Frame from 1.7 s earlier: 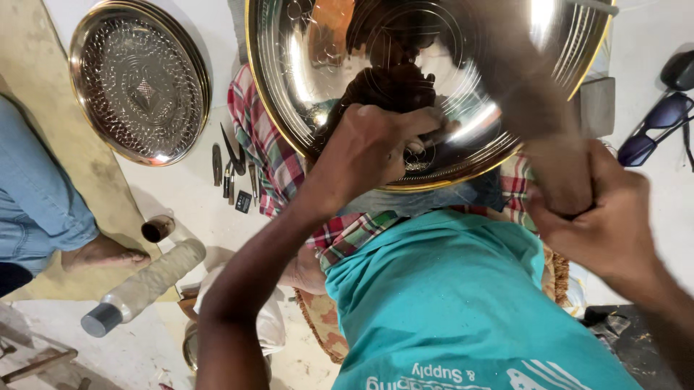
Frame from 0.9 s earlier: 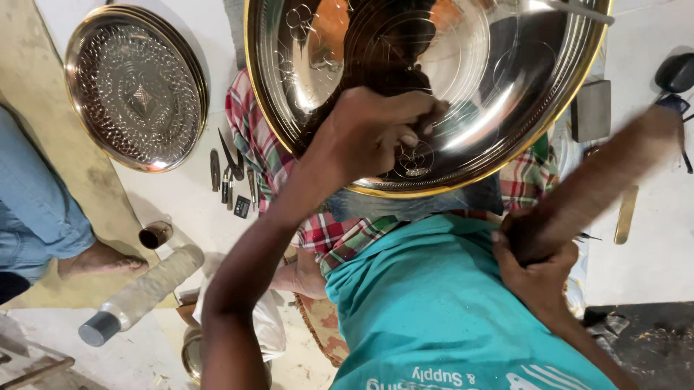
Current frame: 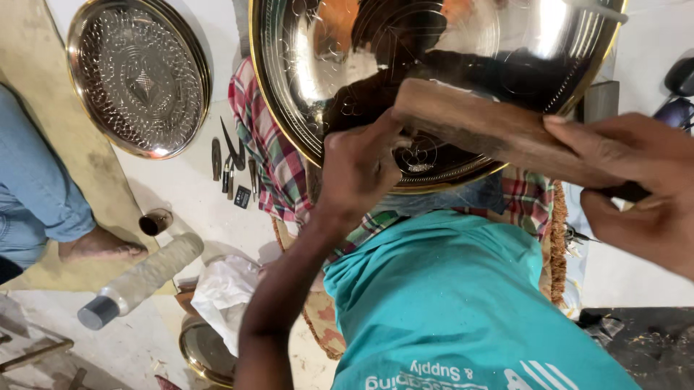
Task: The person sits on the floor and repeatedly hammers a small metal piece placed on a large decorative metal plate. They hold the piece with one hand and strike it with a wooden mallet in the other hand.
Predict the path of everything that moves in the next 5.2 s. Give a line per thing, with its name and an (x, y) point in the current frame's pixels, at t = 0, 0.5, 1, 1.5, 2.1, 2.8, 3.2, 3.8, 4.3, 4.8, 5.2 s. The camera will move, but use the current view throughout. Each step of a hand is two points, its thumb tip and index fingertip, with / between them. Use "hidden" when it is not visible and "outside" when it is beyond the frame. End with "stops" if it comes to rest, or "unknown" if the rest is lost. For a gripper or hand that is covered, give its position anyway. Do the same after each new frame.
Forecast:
wooden mallet: (510, 132) (447, 89) (463, 114) (501, 97) (569, 189) (546, 169) (482, 133) (555, 80) (656, 91) (597, 98) (586, 114)
large gold-rimmed metal plate: (432, 52) (432, 52) (432, 52) (432, 52) (432, 52) (432, 52) (432, 52) (432, 52) (443, 40) (449, 26) (441, 34)
small metal chisel punch: (403, 136) (388, 142) (387, 150) (400, 137) (440, 143) (398, 140) (393, 152) (359, 149) (282, 122) (269, 53) (319, 179)
left hand: (387, 157)/(407, 101) (375, 154)/(381, 130) (384, 151)/(385, 134) (384, 154)/(398, 121) (390, 153)/(448, 121) (379, 155)/(397, 120) (380, 162)/(393, 124) (370, 150)/(366, 146) (308, 109)/(279, 107) (294, 49)/(269, 32) (352, 168)/(314, 164)
right hand: (580, 192)/(567, 117) (588, 144)/(504, 81) (592, 149)/(491, 92) (616, 172)/(548, 103) (545, 241)/(575, 197) (526, 231)/(556, 181) (573, 180)/(553, 90) (561, 175)/(576, 114) (559, 119)/(599, 106) (504, 147)/(530, 132) (501, 157)/(523, 147)

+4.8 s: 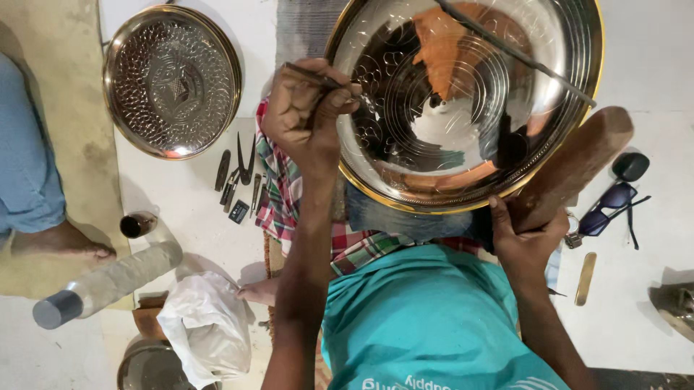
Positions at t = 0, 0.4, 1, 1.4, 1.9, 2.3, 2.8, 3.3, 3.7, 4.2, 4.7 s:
wooden mallet: (569, 168) (559, 181) (563, 184) (568, 187) (559, 181) (556, 182) (599, 270) (543, 147) (438, 165) (406, 131) (453, 164)
small metal chisel punch: (320, 81) (334, 198) (247, 210) (244, 215) (299, 199) (269, 187) (283, 200) (402, 186) (401, 191) stops
left hand: (340, 83)/(325, 65) (366, 193)/(331, 184) (281, 192)/(248, 203) (278, 195)/(245, 213) (354, 186)/(308, 193) (313, 173)/(261, 173) (296, 210)/(292, 204) (402, 188)/(409, 169) (402, 198)/(406, 182) (400, 198)/(400, 188) (399, 190)/(407, 186)
right hand: (493, 198)/(515, 189) (488, 207)/(507, 202) (491, 208)/(509, 205) (491, 207)/(507, 207) (490, 208)/(504, 205) (487, 209)/(500, 209) (540, 245)/(566, 244) (526, 219)/(539, 191) (526, 215)/(487, 155) (526, 181)/(446, 132) (548, 193)/(480, 145)

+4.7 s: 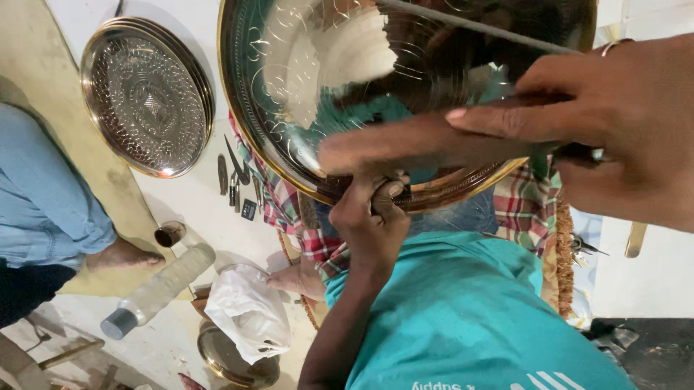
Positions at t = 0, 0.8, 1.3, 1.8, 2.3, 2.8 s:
wooden mallet: (439, 138) (503, 186) (540, 195) (506, 135) (475, 153) (501, 183)
small metal chisel punch: (388, 182) (432, 171) (434, 175) (411, 169) (400, 161) (428, 167)
left hand: (384, 177)/(391, 173) (411, 190)/(436, 161) (428, 196)/(441, 167) (387, 193)/(416, 156) (383, 188)/(399, 157) (387, 175)/(430, 158)
right hand: (561, 155)/(468, 110) (536, 249)/(542, 191) (534, 255)/(558, 205) (547, 220)/(540, 142) (541, 225)/(527, 148) (505, 242)/(529, 190)

